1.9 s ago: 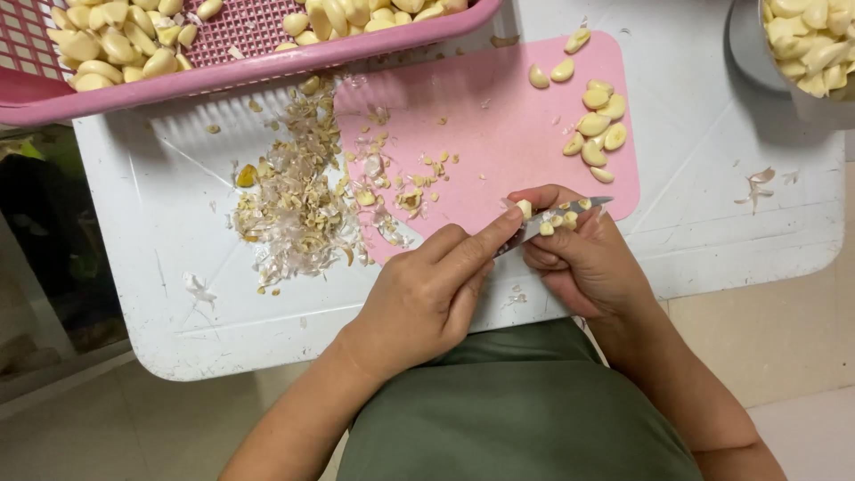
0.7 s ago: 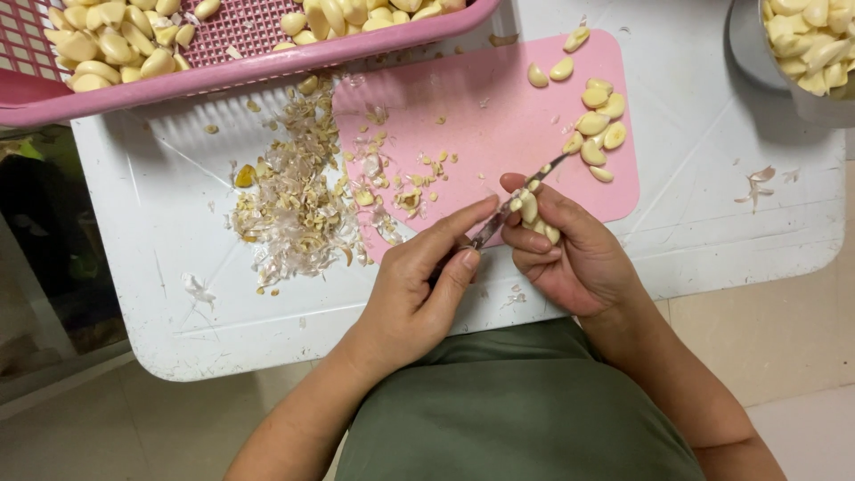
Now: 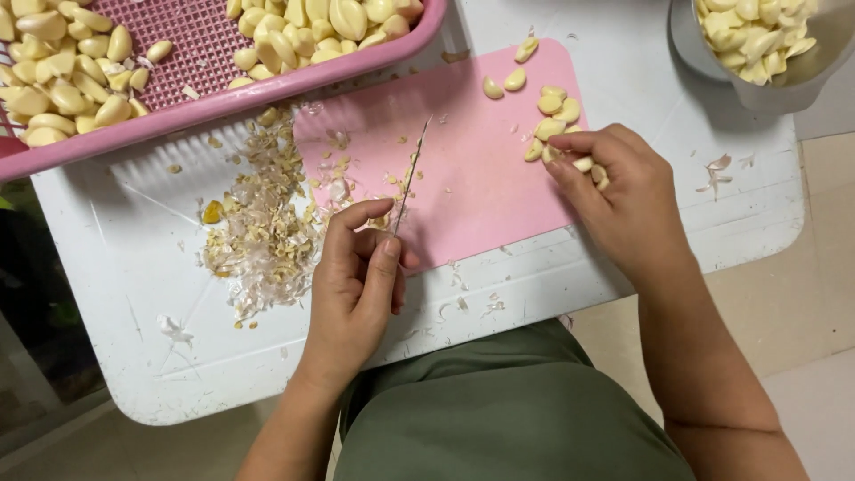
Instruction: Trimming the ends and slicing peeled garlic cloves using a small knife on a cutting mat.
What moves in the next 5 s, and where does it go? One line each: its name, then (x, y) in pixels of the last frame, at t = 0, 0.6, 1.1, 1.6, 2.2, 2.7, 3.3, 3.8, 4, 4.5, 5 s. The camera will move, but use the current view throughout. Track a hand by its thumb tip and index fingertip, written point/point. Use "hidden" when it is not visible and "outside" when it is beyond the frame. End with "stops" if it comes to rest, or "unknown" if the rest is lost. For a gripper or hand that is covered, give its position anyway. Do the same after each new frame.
small knife with green handle: (402, 203) (421, 221) (448, 232) (470, 235) (473, 228) (439, 206) (465, 224) (456, 215) (456, 215) (440, 214) (413, 211)
handful of peeled garlic cloves: (588, 168) (539, 181) (529, 200) (518, 222) (517, 235) (512, 228) (519, 228) (514, 227) (512, 224) (515, 209) (556, 180)
plump peeled garlic clove: (533, 150) (498, 186) (490, 197) (466, 217) (467, 220) (474, 219) (468, 218) (472, 221) (474, 218) (485, 212) (482, 205)
left hand: (391, 244)/(392, 212) (407, 254)/(420, 221) (433, 265)/(439, 230) (452, 273)/(448, 210) (455, 270)/(447, 209) (427, 244)/(433, 200) (447, 262)/(453, 212) (439, 247)/(457, 211) (435, 254)/(452, 206) (423, 247)/(444, 205) (397, 240)/(416, 202)
right hand: (554, 162)/(552, 141) (510, 188)/(518, 184) (495, 199)/(500, 182) (477, 228)/(478, 209) (473, 232)/(503, 230) (471, 229)/(494, 216) (476, 232)/(504, 216) (459, 234)/(484, 211) (464, 230)/(483, 209) (480, 210)/(486, 203) (503, 177)/(513, 167)

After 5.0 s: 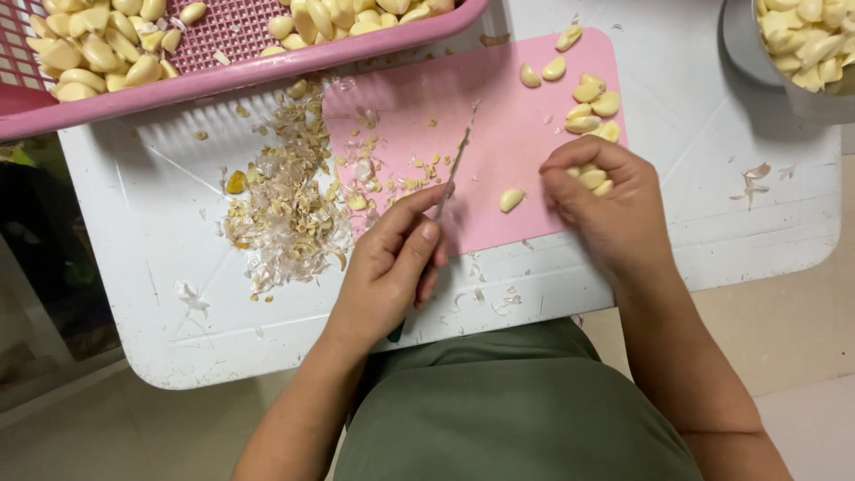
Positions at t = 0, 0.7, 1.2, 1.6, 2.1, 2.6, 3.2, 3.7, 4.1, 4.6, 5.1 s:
small knife with green handle: (442, 199) (427, 190) (472, 205) (517, 217) (530, 222) (513, 195) (540, 234) (530, 220) (491, 204) (512, 203) (460, 187)
handful of peeled garlic cloves: (590, 179) (682, 179) (603, 193) (584, 206) (582, 225) (558, 221) (561, 223) (572, 211) (576, 210) (567, 229) (653, 184)
curved peeled garlic clove: (561, 177) (561, 177) (553, 185) (541, 204) (527, 207) (531, 199) (534, 192) (534, 198) (538, 199) (545, 207) hidden
left hand: (424, 227)/(446, 190) (418, 224)/(426, 192) (456, 241)/(467, 203) (493, 256)/(506, 207) (502, 260)/(521, 208) (500, 230)/(509, 195) (509, 269)/(519, 214) (500, 253)/(522, 207) (472, 232)/(494, 192) (481, 244)/(501, 201) (444, 221)/(452, 184)
right hand: (536, 172)/(546, 163) (632, 171)/(635, 169) (558, 195)/(558, 179) (552, 209)/(547, 187) (536, 221)/(525, 199) (517, 207)/(518, 197) (544, 193)/(536, 168) (534, 206)/(546, 185) (545, 202)/(553, 183) (561, 204)/(557, 185) (610, 174)/(617, 157)

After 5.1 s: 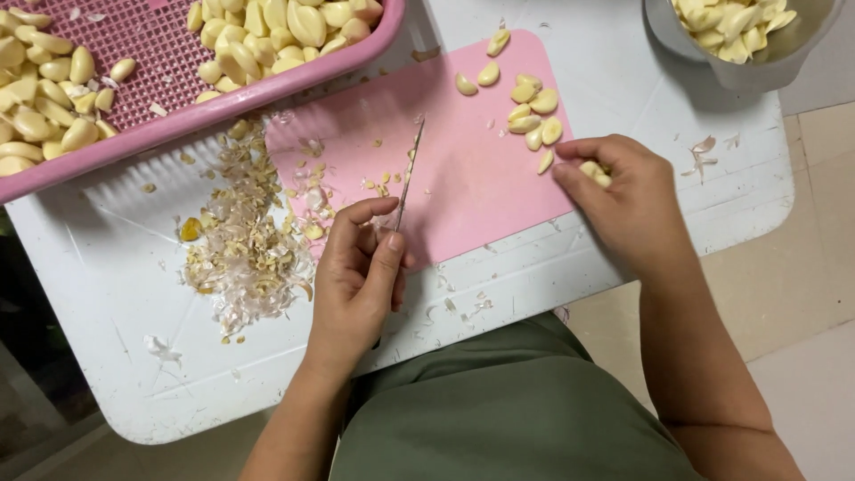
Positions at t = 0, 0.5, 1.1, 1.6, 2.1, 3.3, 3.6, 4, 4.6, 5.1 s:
small knife with green handle: (402, 203) (446, 213) (495, 224) (484, 211) (460, 199) (453, 217) (467, 229) (482, 246) (476, 239) (469, 230)
handful of peeled garlic cloves: (594, 172) (566, 192) (544, 216) (528, 234) (539, 209) (531, 217) (526, 211) (518, 212) (519, 233) (518, 232)
slender peeled garlic clove: (545, 162) (522, 189) (494, 212) (503, 213) (512, 215) (472, 207) (473, 205) hidden hidden hidden
left hand: (391, 240)/(394, 201) (430, 252)/(431, 209) (470, 263)/(479, 212) (462, 248)/(472, 211) (442, 240)/(454, 209) (432, 255)/(451, 207) (446, 270)/(452, 218) (455, 285)/(464, 229) (449, 282)/(455, 228) (447, 273)/(454, 217)
right hand: (552, 168)/(557, 150) (520, 191)/(515, 177) (495, 222)/(498, 198) (477, 228)/(487, 217) (515, 216)/(508, 195) (478, 206)/(480, 198) (487, 207)/(493, 200) (476, 230)/(484, 198) (478, 238)/(479, 217) (475, 228)/(486, 224)

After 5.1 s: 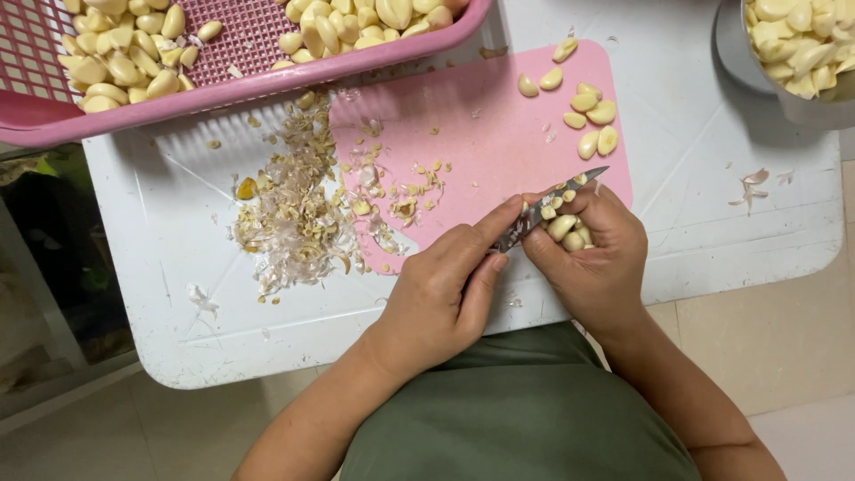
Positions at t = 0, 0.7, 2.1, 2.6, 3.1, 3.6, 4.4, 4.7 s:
small knife with green handle: (529, 219) (529, 217) (491, 203) (523, 220) (522, 212) (497, 209) (522, 212) (513, 206)
handful of peeled garlic cloves: (569, 231) (571, 224) (568, 218) (572, 221) (569, 222) (561, 213) stops
left hand: (500, 258)/(517, 204) (502, 256)/(518, 198) (478, 236)/(499, 189) (497, 259)/(513, 201) (496, 253)/(514, 198) (475, 243)/(502, 198) (491, 253)/(506, 199) (493, 242)/(506, 194)
right hand: (526, 222)/(538, 219) (524, 220)/(527, 193) (525, 217)/(530, 203) (527, 220)/(525, 197) (525, 219)/(544, 216) (527, 214)/(524, 198) stops

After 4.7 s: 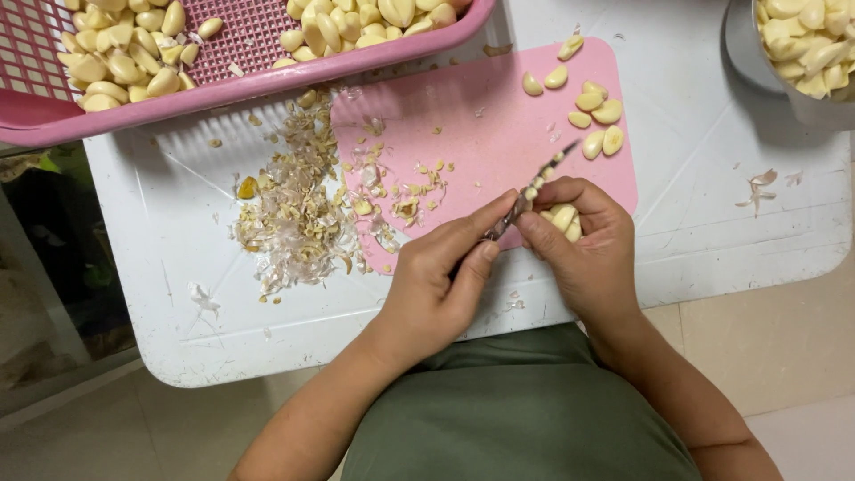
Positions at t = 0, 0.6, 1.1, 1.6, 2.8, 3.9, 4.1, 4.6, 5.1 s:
small knife with green handle: (516, 210) (516, 221) (519, 237) (518, 240) (520, 241) (506, 242) (493, 231) (520, 252) (520, 237)
handful of peeled garlic cloves: (564, 220) (564, 215) (569, 224) (573, 220) (580, 220) (578, 222) (586, 226) (588, 222) (575, 222)
left hand: (496, 247)/(509, 198) (490, 256)/(508, 200) (484, 269)/(502, 211) (480, 273)/(501, 226) (484, 275)/(502, 228) (477, 271)/(510, 239) (465, 261)/(495, 228) (485, 285)/(511, 238) (486, 274)/(505, 231)
right hand: (521, 217)/(534, 201) (523, 222)/(533, 207) (519, 240)/(519, 223) (536, 243)/(537, 219) (536, 238)/(540, 218) (534, 246)/(545, 227) (537, 249)/(555, 234) (541, 238)/(549, 221) (530, 238)/(548, 220)

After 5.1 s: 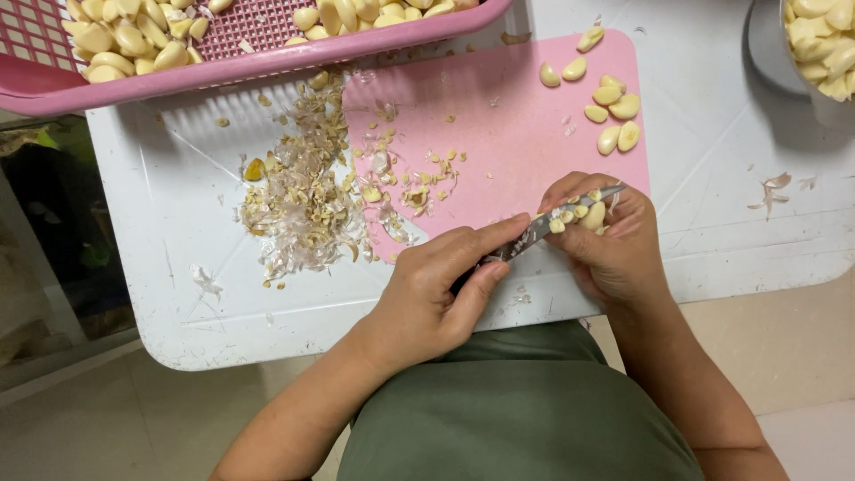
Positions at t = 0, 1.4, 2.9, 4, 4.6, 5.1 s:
small knife with green handle: (538, 228) (532, 224) (514, 218) (508, 214) (522, 225) (516, 222)
handful of peeled garlic cloves: (592, 216) (565, 212) (563, 209) (557, 212) (553, 209) (548, 216)
left hand: (501, 266)/(522, 222) (504, 265)/(510, 202) (492, 253)/(516, 208) (487, 248)/(515, 210) (496, 259)/(516, 213) (489, 261)/(509, 208)
right hand: (545, 231)/(564, 213) (542, 220)/(535, 193) (545, 218)/(547, 191) (548, 218)/(541, 195) (545, 216)/(536, 188) (538, 217)/(525, 195)

